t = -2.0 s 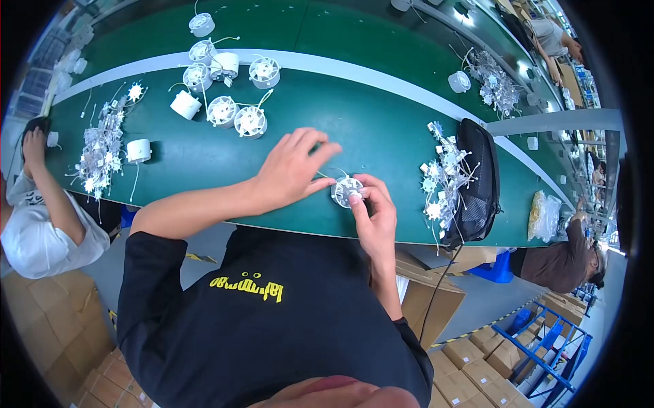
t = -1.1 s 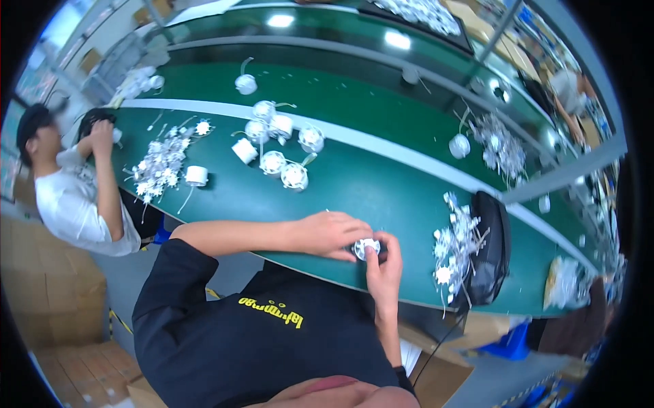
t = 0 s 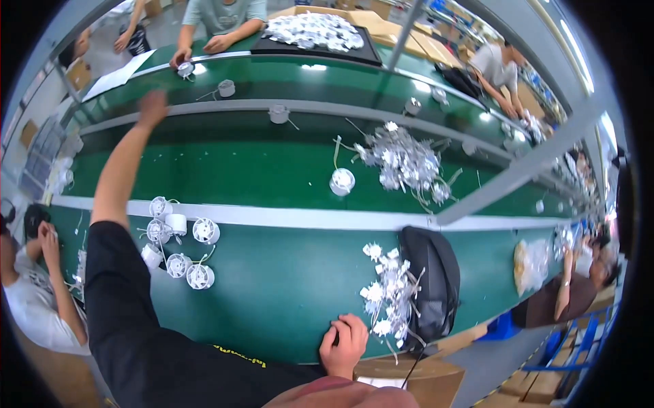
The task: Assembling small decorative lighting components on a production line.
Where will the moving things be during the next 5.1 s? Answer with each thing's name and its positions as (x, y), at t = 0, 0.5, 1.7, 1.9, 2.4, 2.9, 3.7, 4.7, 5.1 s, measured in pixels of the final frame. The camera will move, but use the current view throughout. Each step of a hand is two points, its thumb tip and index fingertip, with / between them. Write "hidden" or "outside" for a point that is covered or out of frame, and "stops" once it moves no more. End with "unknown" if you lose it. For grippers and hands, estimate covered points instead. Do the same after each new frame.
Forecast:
white round plastic housing: (151, 208) (182, 195) (279, 283) (279, 283) (279, 283) (279, 283) (288, 301) (285, 313) (282, 314)
star-shaped LED board with wires: hidden hidden (298, 302) (289, 295) (289, 324) (302, 335) (314, 271) (304, 303) (302, 305)
left hand: (169, 105)/(165, 92) (183, 192)/(180, 161) (287, 305)/(298, 308) (285, 299)/(293, 302) (282, 324)/(282, 323) (285, 336)/(291, 332) (275, 297)/(282, 293) (285, 300)/(285, 294) (285, 302)/(283, 298)
right hand: (336, 328)/(336, 323) (359, 324)/(361, 317) (286, 320)/(283, 318) (268, 336)/(263, 332) (287, 332)/(294, 312) (302, 344)/(309, 332) (318, 269)/(314, 273) (309, 302)/(309, 304) (306, 305)/(310, 307)

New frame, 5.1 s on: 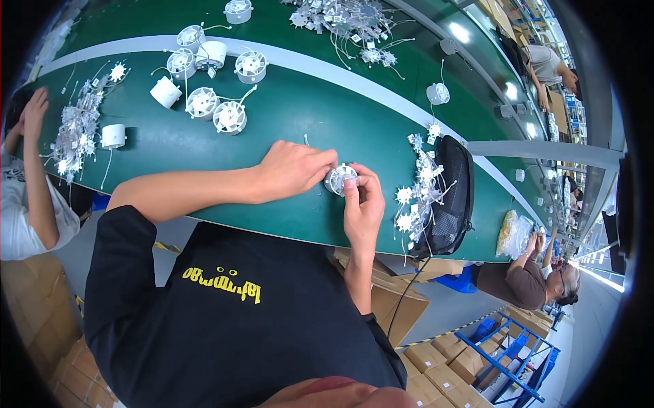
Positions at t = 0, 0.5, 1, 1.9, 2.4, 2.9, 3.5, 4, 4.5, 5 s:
white round plastic housing: (341, 180) (342, 179) (335, 174) outside outside stops
large bunch of wired LED boards: (342, 18) (342, 18) (342, 18) (342, 18) (284, 2) (273, 14) (318, 30) (399, 147) (389, 153) (389, 153)
small bunch of wired LED boards: hidden hidden hidden hidden hidden hidden hidden (298, 4) (298, 4) (283, 9)
left hand: (326, 171)/(325, 166) (330, 181)/(339, 168) (325, 190)/(336, 167) outside outside outside (341, 0)/(326, 7) (390, 141)/(395, 110) outside outside
right hand: (347, 180)/(348, 183) (345, 177)/(350, 169) (341, 175)/(348, 162) (335, 215)/(359, 202) (372, 184)/(377, 169) (314, 3)/outside (336, 11)/(345, 15) (412, 154)/(428, 144) (358, 219)/(377, 206) (355, 218)/(366, 207)

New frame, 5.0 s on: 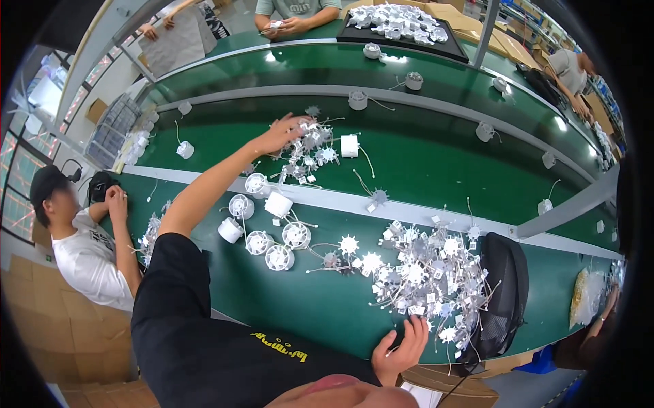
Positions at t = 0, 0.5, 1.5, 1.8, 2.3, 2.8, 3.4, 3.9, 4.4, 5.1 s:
large bunch of wired LED boards: (427, 270) (427, 270) (427, 270) (427, 270) (427, 270) (415, 258) (420, 277) (437, 279) (442, 283) (446, 289)
small bunch of wired LED boards: (309, 149) (312, 166) (331, 177) (328, 179) (377, 225) hidden hidden hidden hidden hidden
left hand: (303, 129)/(308, 123) (320, 165)/(322, 155) (260, 134)/(249, 141) (355, 168)/(346, 158) (379, 263)/(391, 248) (397, 233)/(397, 204) (350, 258)/(346, 221) (402, 279)/(403, 244) (414, 270)/(411, 231) (420, 275)/(418, 237)
right hand: (397, 333)/(408, 322) (397, 329)/(402, 321) (395, 330)/(397, 322) (396, 330)/(399, 323) (394, 330)/(395, 323) (396, 332)/(397, 325) (402, 335)/(415, 325) (430, 334)/(445, 318) (443, 341)/(453, 329) (502, 339)/(492, 332)

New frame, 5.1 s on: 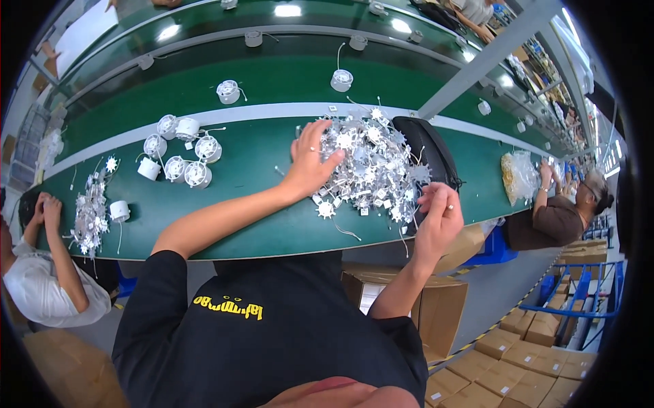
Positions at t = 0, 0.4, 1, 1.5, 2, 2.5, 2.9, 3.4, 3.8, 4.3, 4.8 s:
star-shaped LED board with wires: (420, 174) (253, 194) (251, 226) (273, 214) (296, 224) (308, 224) (310, 230) (315, 215) (295, 186) (267, 179) (270, 183)
white round plastic housing: (187, 129) (187, 129) (187, 129) (187, 129) (191, 126) (194, 25) (196, 21) (196, 21) (196, 21) hidden hidden
white round plastic housing: (208, 149) (208, 149) (208, 149) (208, 149) (208, 149) (208, 149) (208, 149) (213, 151) (249, 182) (257, 206) (260, 193)
left hand: (338, 158)/(326, 125) (261, 196)/(273, 199) (242, 230)/(242, 236) (258, 215)/(261, 215) (190, 143)/(197, 124) (194, 27)/(193, 36) (178, 33)/(163, 35) (218, 166)/(224, 140) (251, 182)/(248, 169) (252, 191)/(253, 188) (250, 192)/(250, 187)
right hand: (442, 189)/(428, 188) (271, 215)/(263, 208) (256, 227)/(245, 206) (274, 217)/(274, 214) (295, 229)/(301, 223) (305, 229)/(312, 226) (304, 235)/(312, 231) (311, 221)/(315, 216) (297, 187)/(296, 182) (268, 183)/(273, 177) (270, 180)/(273, 178)

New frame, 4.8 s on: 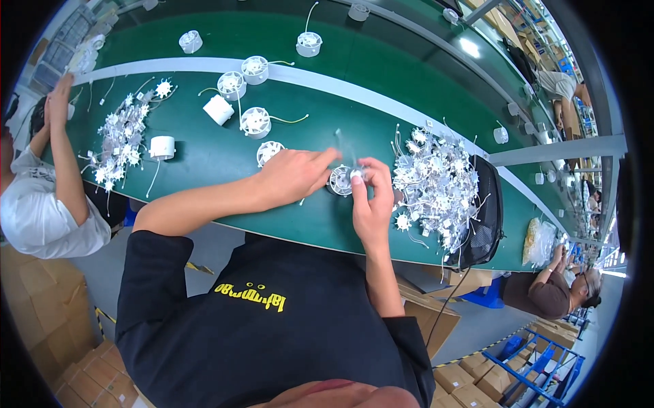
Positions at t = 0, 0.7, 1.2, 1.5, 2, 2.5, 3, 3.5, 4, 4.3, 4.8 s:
white round plastic housing: (342, 181) (344, 179) (352, 179) (367, 160) outside outside outside outside outside outside hidden
white round plastic housing: (359, 11) (359, 11) (359, 11) (359, 11) (359, 11) (303, 27) (357, 150) (346, 147) (346, 147) (346, 147) (354, 188)
star-shaped LED board with wires: hidden hidden hidden hidden hidden (397, 221) (415, 206) (353, 161) (343, 199) (355, 217) (383, 163)
left hand: (328, 174)/(328, 168) (329, 178)/(335, 166) (330, 195)/(340, 171) (335, 167)/(342, 141) outside (290, 30)/(299, 19) (343, 183)/(358, 165) (345, 164)/(349, 177) (330, 199)/(331, 196) (342, 201)/(351, 191) (350, 185)/(347, 181)
right hand: (359, 173)/(360, 170) (348, 183)/(355, 175) (342, 180)/(349, 169) (354, 195)/(359, 179) (386, 233)/(398, 224) (394, 229)/(400, 224) (422, 209)/(424, 204) (312, 228)/(306, 221) (363, 198)/(367, 186) (357, 218)/(358, 210) (386, 164)/(385, 159)

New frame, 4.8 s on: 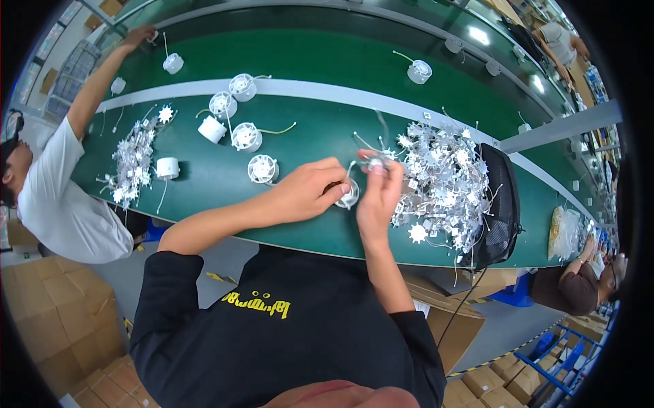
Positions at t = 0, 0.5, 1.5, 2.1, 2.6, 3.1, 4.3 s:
white round plastic housing: (346, 193) (339, 211) (344, 207) (342, 206) (342, 203) (341, 205) (342, 209)
star-shaped LED board with wires: (376, 164) (345, 164) (346, 208) (341, 206) (341, 202) (340, 205) (343, 212)
left hand: (344, 190)/(341, 186) (334, 204)/(326, 198) (328, 207)/(332, 194) (329, 224)/(336, 202) (329, 214)/(339, 192) (328, 214)/(339, 194) (330, 215)/(343, 197)
right hand: (378, 166)/(378, 160) (349, 168)/(352, 166) (352, 210)/(357, 200) (343, 208)/(345, 195) (343, 201)/(347, 188) (345, 214)/(350, 188) (349, 222)/(350, 191)

